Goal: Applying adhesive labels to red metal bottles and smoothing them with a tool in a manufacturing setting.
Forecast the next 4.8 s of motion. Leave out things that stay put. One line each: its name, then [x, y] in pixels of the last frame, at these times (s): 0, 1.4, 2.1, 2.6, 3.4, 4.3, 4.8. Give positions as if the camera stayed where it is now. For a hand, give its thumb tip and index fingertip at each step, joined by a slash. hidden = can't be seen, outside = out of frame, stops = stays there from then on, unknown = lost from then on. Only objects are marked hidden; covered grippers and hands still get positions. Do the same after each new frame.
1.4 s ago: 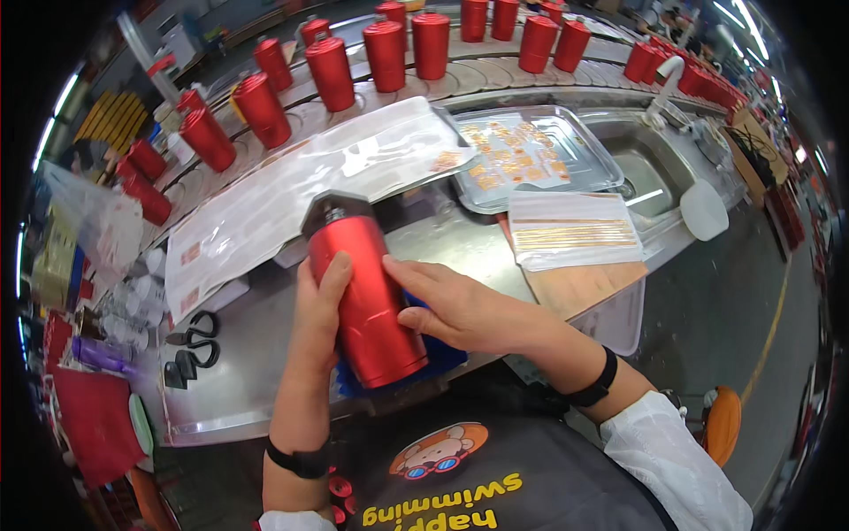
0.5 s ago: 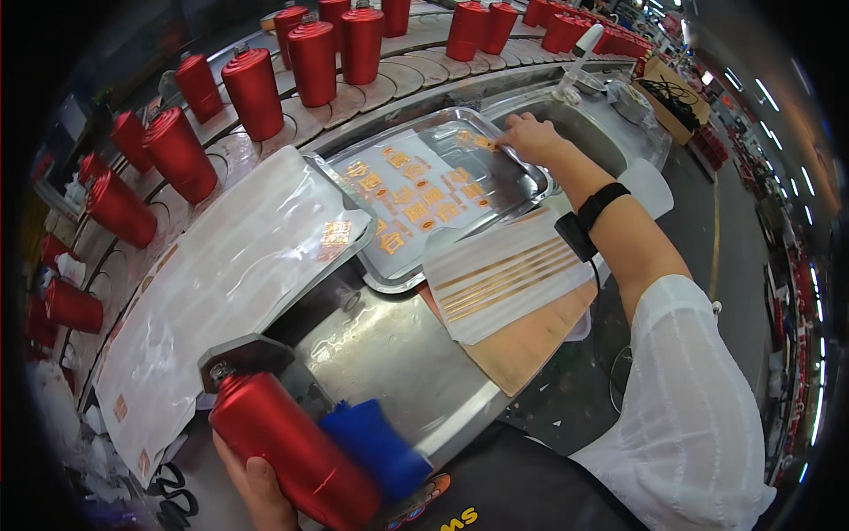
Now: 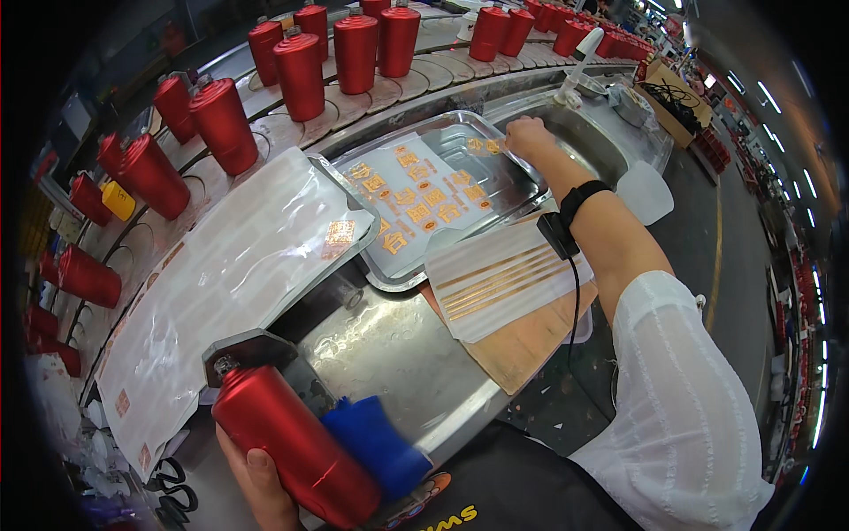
large gold character decal: [484, 145] [427, 142] [311, 484] [285, 430] [276, 429] stops
left hand: [249, 453]/[235, 394] [280, 492]/[244, 405] [375, 500]/[270, 462] [297, 441]/[240, 399] [294, 444]/[239, 401] [278, 448]/[234, 399] [289, 443]/[236, 398]
right hand: [504, 137]/[512, 134] [420, 135]/[422, 124] [323, 458]/[321, 446] [257, 409]/[257, 383] [247, 405]/[254, 380] [307, 431]/[294, 347] [293, 431]/[264, 347]

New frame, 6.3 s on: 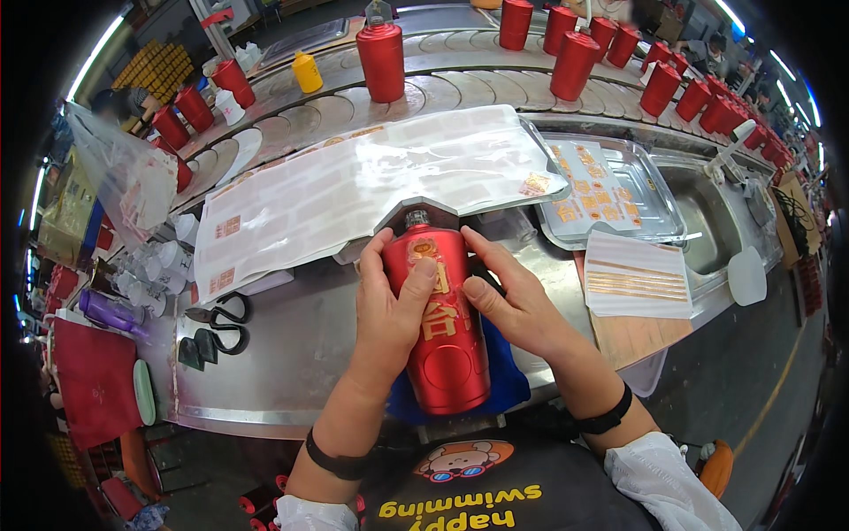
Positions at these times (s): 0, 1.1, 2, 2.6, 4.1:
green plastic scraper: [483, 272] [483, 272] [483, 272] [483, 272] [491, 248]
left hand: [420, 262]/[393, 236] [408, 300]/[379, 245] [438, 314]/[382, 241] [427, 316]/[381, 243] [434, 267]/[404, 230]
right hand: [463, 287]/[469, 231] [453, 314]/[470, 233] [448, 318]/[470, 237] unknown

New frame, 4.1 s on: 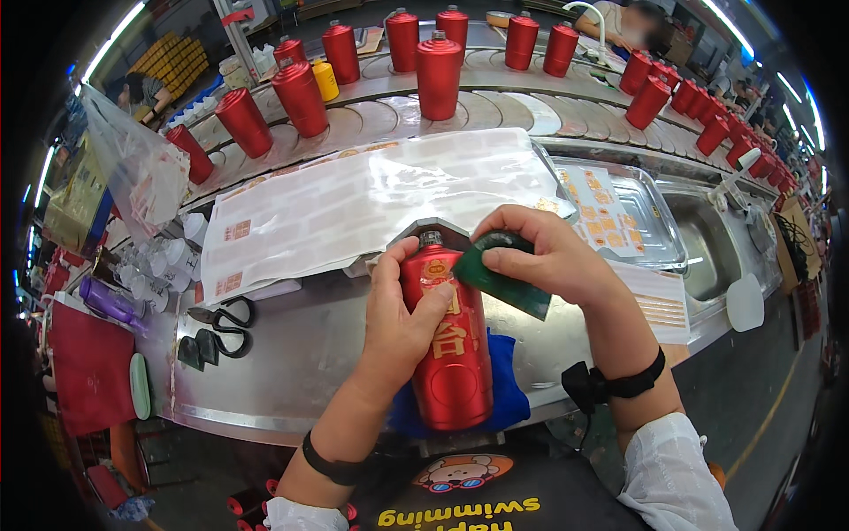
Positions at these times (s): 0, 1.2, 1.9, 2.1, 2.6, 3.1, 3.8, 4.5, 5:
green plastic scraper: [503, 275] [490, 252] [511, 247] [509, 261] [439, 226] [490, 288] [541, 359] [543, 381] [538, 376]
left hand: [444, 287]/[415, 248] [448, 330]/[450, 282] [460, 339]/[461, 282] [445, 318]/[440, 258] [424, 381]/[390, 321] [485, 433]/[422, 337] [438, 325]/[409, 240] [463, 442]/[439, 381] [449, 415]/[411, 371]
right hand: [485, 262]/[474, 246] [484, 248]/[482, 220] [503, 236]/[504, 215] [497, 246]/[498, 222] [437, 258]/[431, 234] [486, 273]/[489, 262] [543, 358]/[541, 348] [542, 383]/[540, 370] [535, 375]/[534, 364]

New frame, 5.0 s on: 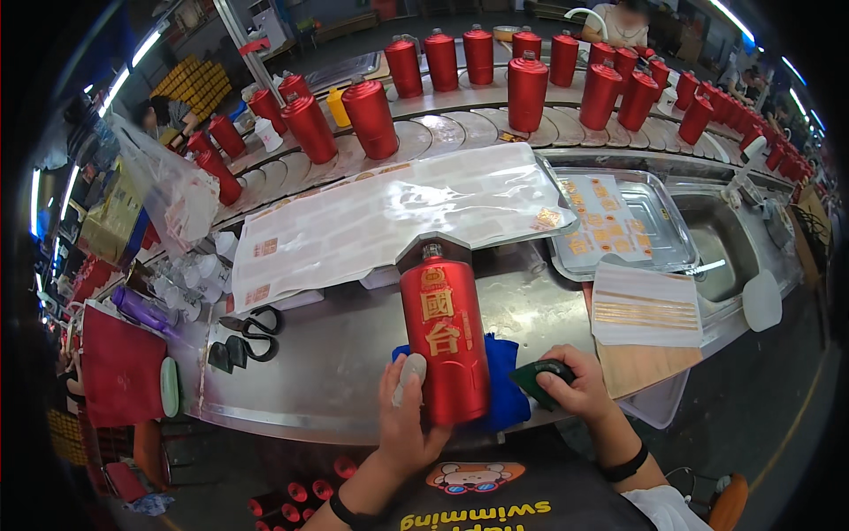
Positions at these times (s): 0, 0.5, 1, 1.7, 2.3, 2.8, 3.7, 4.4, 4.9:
green plastic scraper: [540, 380] [539, 372] [530, 370] [525, 367] [533, 359] [505, 318] [465, 344] [476, 307] [493, 313]
left hand: [454, 415]/[416, 371] [450, 406]/[405, 358] [440, 406]/[394, 357] [443, 408]/[392, 355] [452, 412]/[398, 354] [474, 414]/[414, 342] [469, 410]/[407, 363] [458, 426]/[390, 327] [449, 356]/[462, 288]
right hand: [539, 379]/[539, 369] [538, 369]/[540, 356] [524, 372]/[525, 355] [521, 371]/[523, 355] [528, 354]/[527, 337] [497, 318]/[499, 308] [464, 350]/[448, 338] [471, 294]/[474, 290] [492, 287]/[486, 291]

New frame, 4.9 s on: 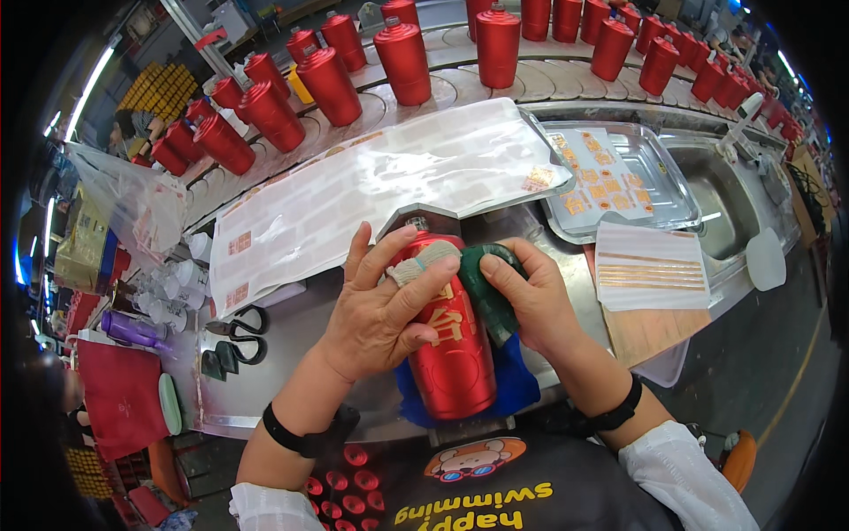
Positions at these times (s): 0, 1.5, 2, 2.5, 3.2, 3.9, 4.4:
green plastic scraper: [490, 285] [486, 309] [574, 238] hidden hidden hidden hidden
right hand: [485, 257]/[479, 261] [483, 321]/[479, 302] [575, 231]/[563, 197] [636, 146]/[622, 141] [563, 137]/[551, 129] [552, 156]/[561, 146] [551, 164]/[573, 168]

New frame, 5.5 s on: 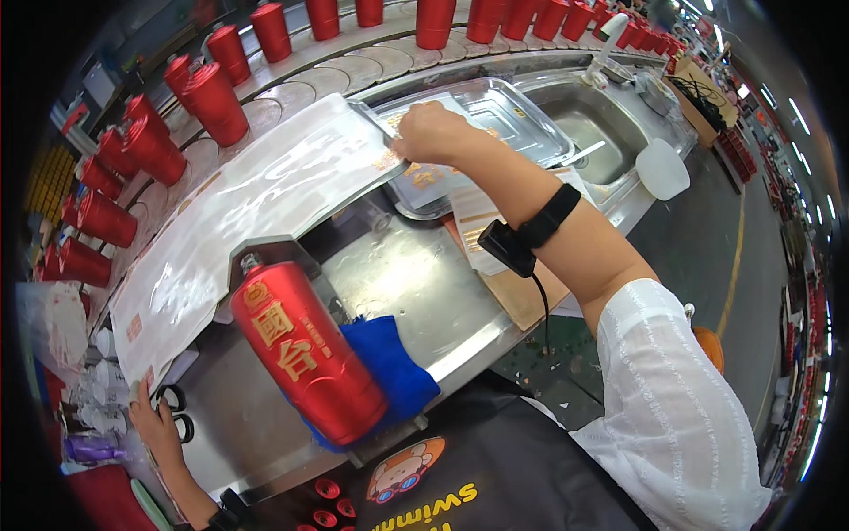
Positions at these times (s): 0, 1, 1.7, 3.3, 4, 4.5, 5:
small reddish-brown decal: [147, 377] [145, 380] [120, 380] hidden hidden hidden hidden
small reddish-brown decal: [134, 328] [134, 328] [134, 328] [134, 328] [152, 327] [136, 340] [127, 345]
left hand: [157, 403]/[139, 378] [169, 393]/[151, 374] [156, 364]/[148, 349] [151, 342]/[154, 318] [143, 329]/[124, 350] [126, 344]/[131, 352] [117, 351]/[115, 356]
right hand: [401, 153]/[411, 139] [502, 93]/[517, 92] [273, 175]/[296, 192] [547, 75]/[552, 77] [522, 74]/[521, 71] [509, 81]/[509, 77] [479, 80]/[479, 75]

